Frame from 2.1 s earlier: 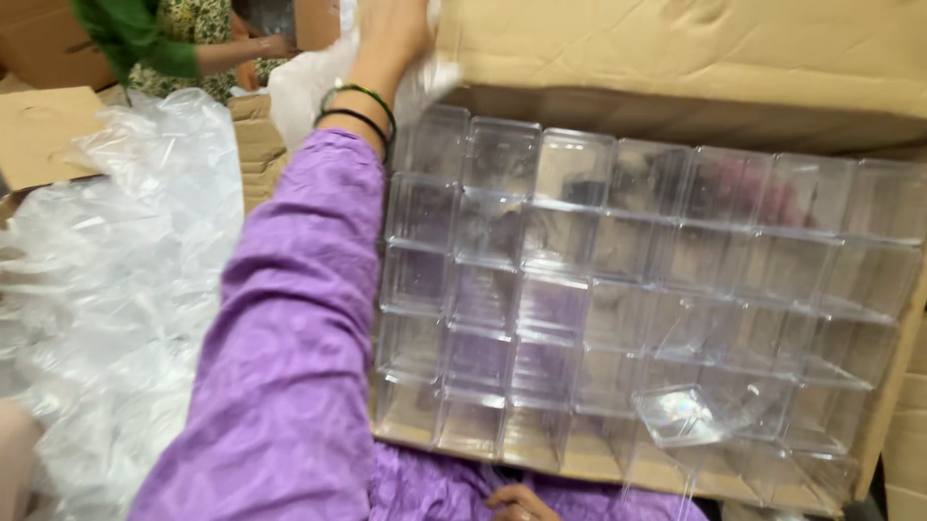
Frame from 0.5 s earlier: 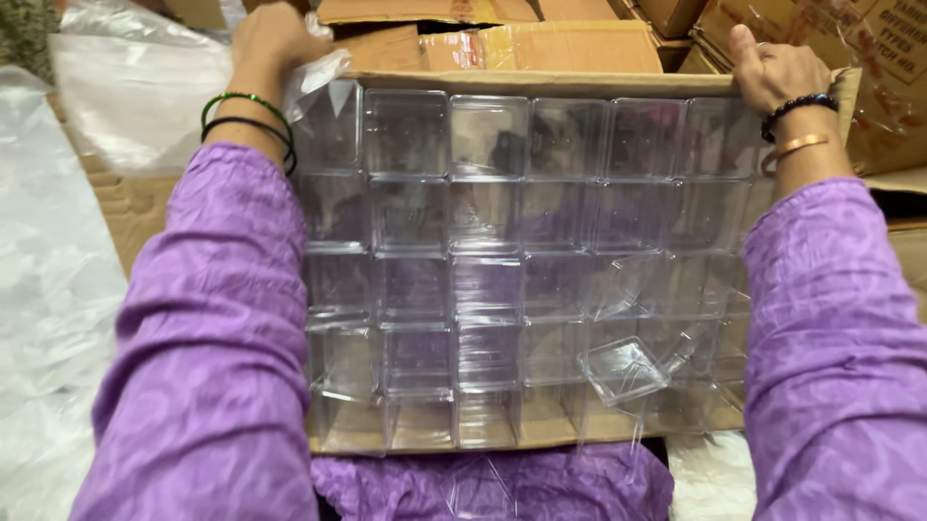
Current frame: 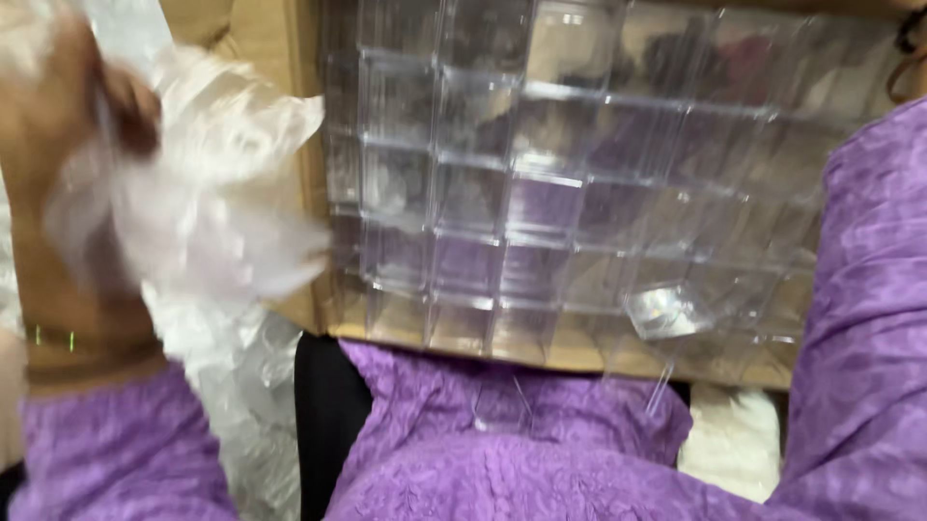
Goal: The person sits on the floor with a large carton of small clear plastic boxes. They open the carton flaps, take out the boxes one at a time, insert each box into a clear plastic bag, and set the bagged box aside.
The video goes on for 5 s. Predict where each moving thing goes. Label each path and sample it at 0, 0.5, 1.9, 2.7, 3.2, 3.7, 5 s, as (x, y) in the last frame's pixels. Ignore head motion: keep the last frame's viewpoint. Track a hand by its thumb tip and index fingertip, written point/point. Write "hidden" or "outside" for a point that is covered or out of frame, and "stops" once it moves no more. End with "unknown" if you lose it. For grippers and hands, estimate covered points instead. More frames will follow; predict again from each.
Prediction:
bunch of clear plastic bags: (210, 195) (333, 424) (437, 456) (420, 413) (306, 170) (358, 124) (242, 424)
clear plastic bag: hidden hidden (482, 413) (391, 391) (383, 88) (395, 6) (217, 292)
small clear plastic box: hidden hidden hidden hidden hidden (407, 14) (219, 277)
left hand: (60, 36)/(110, 48) (376, 321)/(390, 332) (476, 389)/(468, 358) (455, 308)/(462, 317) outside outside (197, 312)/(209, 299)

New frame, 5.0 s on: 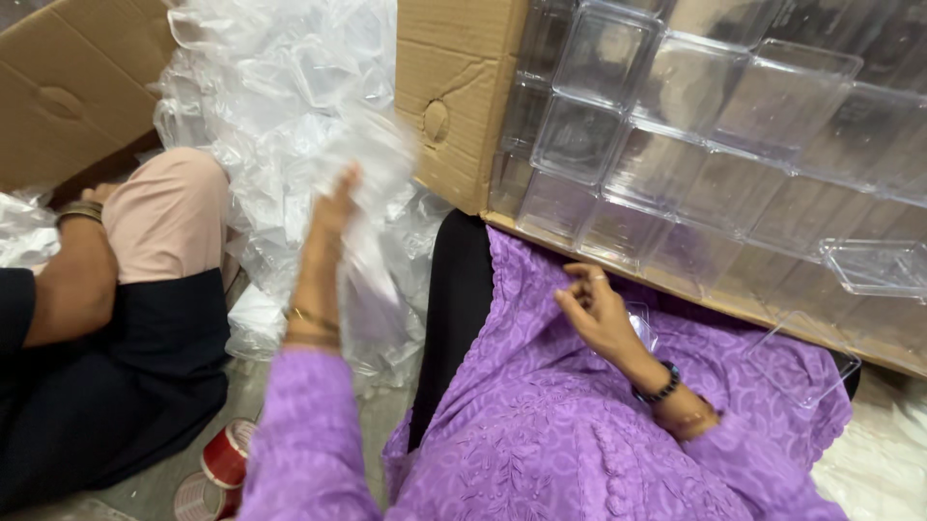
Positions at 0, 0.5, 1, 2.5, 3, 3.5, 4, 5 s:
bunch of clear plastic bags: (369, 289) (513, 261) (538, 291) (425, 200) (526, 310) (513, 324) (503, 294) (527, 300)
clear plastic bag: hidden (545, 243) (582, 280) (389, 140) hidden hidden hidden hidden
small clear plastic box: hidden hidden hidden outside (594, 247) (636, 334) (624, 291) (599, 273)
left hand: (353, 179)/(360, 172) (507, 185)/(523, 176) (583, 238)/(566, 239) (443, 179)/(449, 171) (558, 293)/(577, 216) (566, 288)/(565, 223) (622, 319)/(623, 240) (617, 275)/(602, 214)
right hand: (556, 295)/(565, 271) (559, 272)/(578, 213) (642, 245)/(634, 245) outside (597, 269)/(604, 236) (638, 372)/(679, 278) (615, 337)/(657, 265) (598, 316)/(608, 267)

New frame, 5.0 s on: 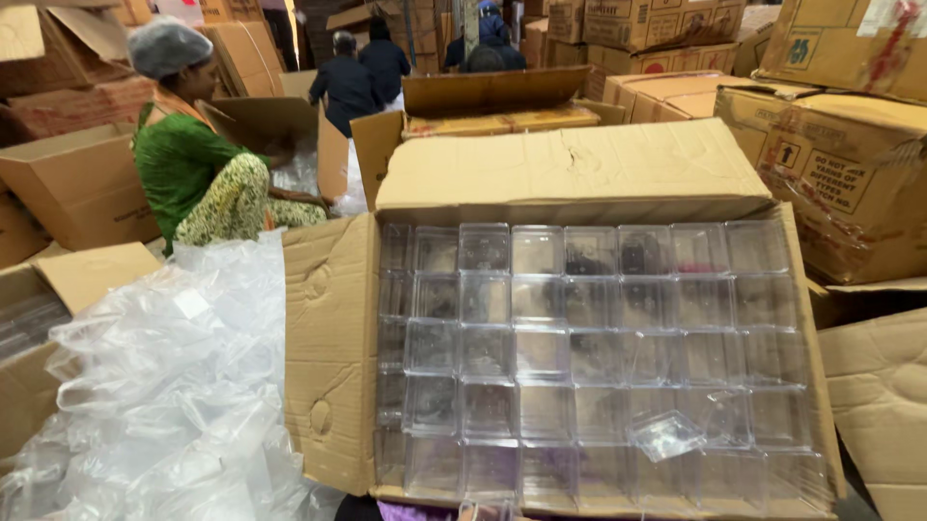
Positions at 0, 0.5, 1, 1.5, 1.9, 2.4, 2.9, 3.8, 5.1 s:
small clear plastic box: (488, 511) outside outside outside outside outside outside (491, 517) (483, 518)
left hand: (499, 505)/(475, 453) outside/(462, 473) outside/(478, 475) outside/(481, 478) outside/(474, 480) outside/(483, 492) outside/(463, 480) outside/(460, 464) outside/(471, 469)
right hand: outside/(496, 503) outside outside/(523, 486) outside/(513, 491) outside/(506, 494) outside/(494, 489) outside/(500, 484) outside/(517, 477) outside/(506, 494)

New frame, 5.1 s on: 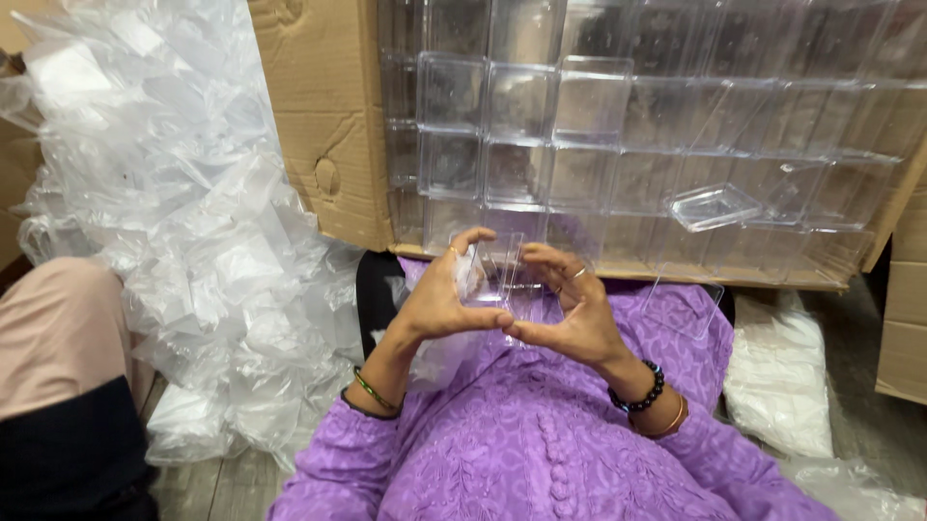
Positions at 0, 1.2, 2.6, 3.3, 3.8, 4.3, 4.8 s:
bunch of clear plastic bags: (442, 344) (449, 344) (423, 335) (407, 321) (415, 363) (440, 361) (423, 356)
small clear plastic box: (504, 278) (508, 278) (504, 285) (505, 290) (483, 301) (494, 290) (464, 75)
left hand: (506, 321)/(493, 236) (489, 308)/(474, 236) (509, 337)/(490, 233) (513, 347)/(491, 239) (465, 261)/(493, 263) (493, 318)/(474, 249) (456, 274)/(448, 242)
right hand: (513, 329)/(529, 259) (518, 319)/(535, 229) (521, 346)/(548, 260) (523, 351)/(546, 259) (509, 352)/(496, 259) (508, 340)/(510, 262) (466, 131)/(477, 44)

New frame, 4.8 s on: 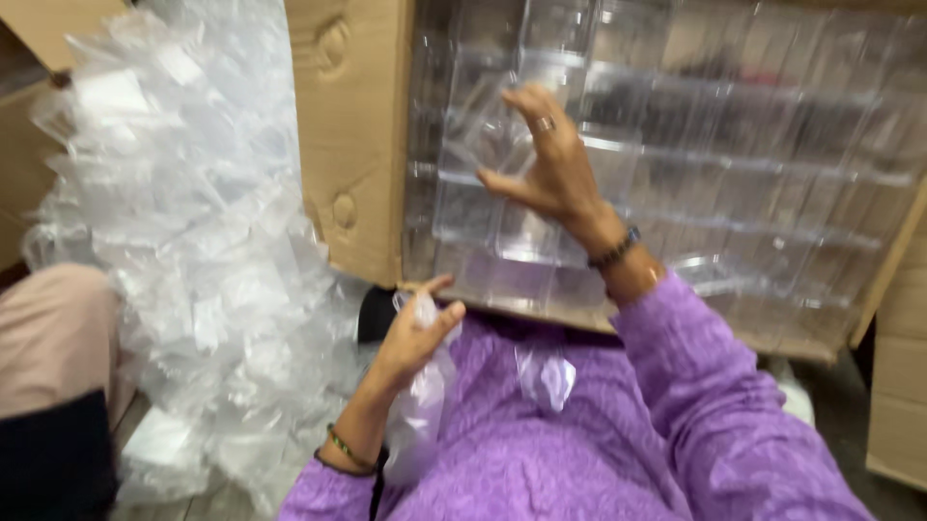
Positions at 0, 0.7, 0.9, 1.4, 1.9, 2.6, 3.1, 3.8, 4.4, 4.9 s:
bunch of clear plastic bags: (420, 398) (431, 304) (424, 298) (409, 299) (410, 239) (433, 177) (344, 240) (336, 367) (408, 421) (421, 365)
small clear plastic box: (490, 133) (481, 77) (481, 77) (481, 77) (481, 77) (478, 76) (408, 230) (393, 362) (466, 389) (228, 215)
clear plastic bag: hidden hidden hidden (492, 282) (486, 179) (469, 107) (406, 266) (393, 365) (464, 381) (229, 218)
left hand: (461, 317)/(454, 284) (467, 236)/(477, 212) (467, 219)/(477, 198) (468, 230)/(475, 221) (438, 123)/(434, 111) (453, 33)/(457, 63) (366, 216)/(381, 223) (355, 346)/(371, 344) (430, 386)/(442, 368) (239, 178)/(199, 205)
right hand: (484, 182)/(504, 108) (483, 240)/(463, 201) (503, 264)/(495, 257) (523, 249)/(526, 255) (523, 125)/(520, 120) (515, 48)/(518, 57) (444, 195)/(453, 206) (424, 318)/(417, 328) (422, 297)/(413, 301) (470, 307)/(469, 306)

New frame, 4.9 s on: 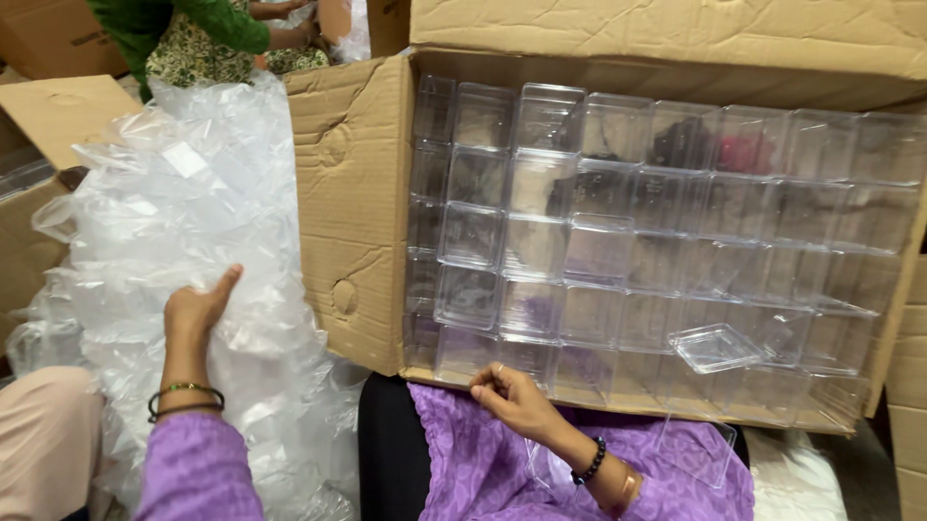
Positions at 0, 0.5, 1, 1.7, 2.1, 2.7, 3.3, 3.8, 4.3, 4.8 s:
bunch of clear plastic bags: (426, 458) (443, 381) (472, 419) (480, 440) (479, 455) (399, 345) (379, 287) (340, 401) (344, 483) (449, 485)
clear plastic bag: hidden (468, 366) (497, 368) (490, 359) (492, 373) (458, 340) (452, 274) (393, 422) (366, 450) hidden
small clear plastic box: (472, 236) (472, 236) (472, 236) (472, 236) (472, 236) (472, 236) (471, 239) (405, 409) (374, 445) hidden
clear plastic lid: hidden hidden hidden hidden hidden hidden hidden hidden (472, 383) (498, 387)
left hand: (237, 264)/(194, 292) (419, 329)/(428, 315) (489, 354)/(483, 352) (484, 353)/(480, 355) (480, 352)/(485, 357) (424, 264)/(431, 254) (446, 212)/(447, 224) (381, 420)/(385, 421) (325, 424)/(318, 415) (466, 413)/(488, 372)
right hand: (473, 388)/(473, 387) (469, 365)/(464, 352) (514, 362)/(511, 356) (523, 356)/(516, 352) (527, 351)/(520, 357) (504, 271)/(507, 270) (505, 209)/(504, 217) (437, 372)/(437, 362) (479, 400)/(484, 353) (532, 377)/(502, 368)

